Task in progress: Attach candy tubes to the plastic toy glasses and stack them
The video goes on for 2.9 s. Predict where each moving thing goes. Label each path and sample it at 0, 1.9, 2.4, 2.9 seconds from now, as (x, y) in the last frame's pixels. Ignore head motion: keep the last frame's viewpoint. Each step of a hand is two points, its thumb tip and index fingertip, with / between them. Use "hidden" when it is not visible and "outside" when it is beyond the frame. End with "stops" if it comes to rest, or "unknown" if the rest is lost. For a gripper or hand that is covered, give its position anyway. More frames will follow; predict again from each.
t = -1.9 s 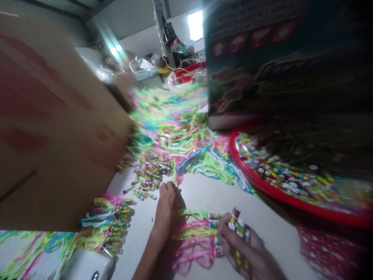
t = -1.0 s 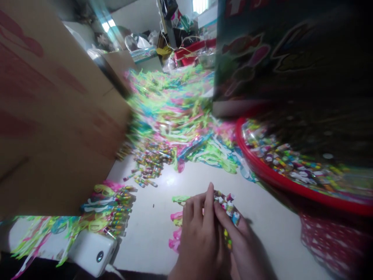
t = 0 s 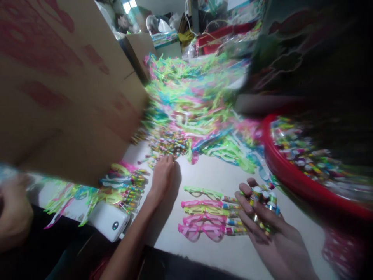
bunch of candy tubes with white caps: (262, 205) (259, 213) stops
left hand: (172, 165)/(174, 166) (178, 270)/(178, 259) (152, 161)/(153, 165) (155, 160)/(155, 164)

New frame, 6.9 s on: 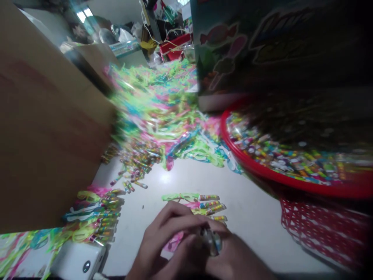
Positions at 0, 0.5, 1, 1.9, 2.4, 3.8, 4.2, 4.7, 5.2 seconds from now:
bunch of candy tubes with white caps: (211, 240) (225, 228) (222, 225) (230, 185) (229, 190) (226, 195) (223, 191) (223, 192) (224, 196)
green plastic toy glasses: hidden hidden hidden (166, 163) (173, 204) (171, 208) (170, 212) (171, 211) (172, 206)
single candy tube: hidden hidden hidden (212, 186) (212, 197) (206, 205) (204, 203) (210, 207) (204, 203)
left hand: (190, 237)/(204, 220) (218, 255)/(216, 212) (215, 254)/(215, 205) (172, 173)/(174, 174) (193, 201)/(189, 202) (197, 209)/(188, 209) (194, 207)/(188, 209) (196, 208)/(189, 210) (193, 203)/(187, 206)

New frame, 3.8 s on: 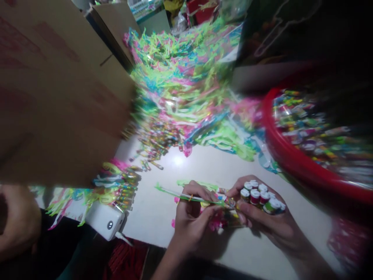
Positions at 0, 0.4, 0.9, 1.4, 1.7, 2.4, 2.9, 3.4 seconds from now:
bunch of candy tubes with white caps: (260, 198) (256, 191) (253, 192) (253, 196) (253, 196) (254, 195) (252, 197) (249, 195)
green plastic toy glasses: (188, 197) (187, 201) (188, 200) (188, 194) (191, 188) (192, 188) (190, 189) (189, 191)
left hand: (218, 205)/(208, 203) (214, 202)/(208, 204) (217, 203)/(209, 205) (214, 198)/(207, 198) (213, 196)/(208, 195) (216, 196)/(208, 194) (213, 195)/(207, 196) (214, 197)/(204, 198)
right hand: (238, 200)/(236, 192) (235, 193)/(228, 191) (234, 194)/(229, 187) (231, 195)/(230, 189) (230, 194)/(229, 190) (232, 195)/(232, 187) (228, 196)/(229, 189) (228, 197)/(228, 189)

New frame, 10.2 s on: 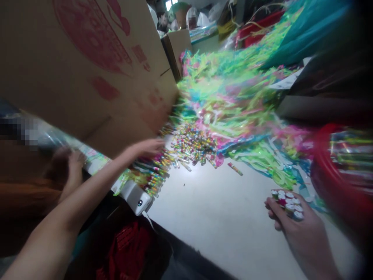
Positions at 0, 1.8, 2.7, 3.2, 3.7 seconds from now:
left hand: (162, 149)/(162, 151) (175, 160)/(174, 146) (191, 171)/(185, 161) (191, 177)/(191, 167) (187, 175)/(190, 172)

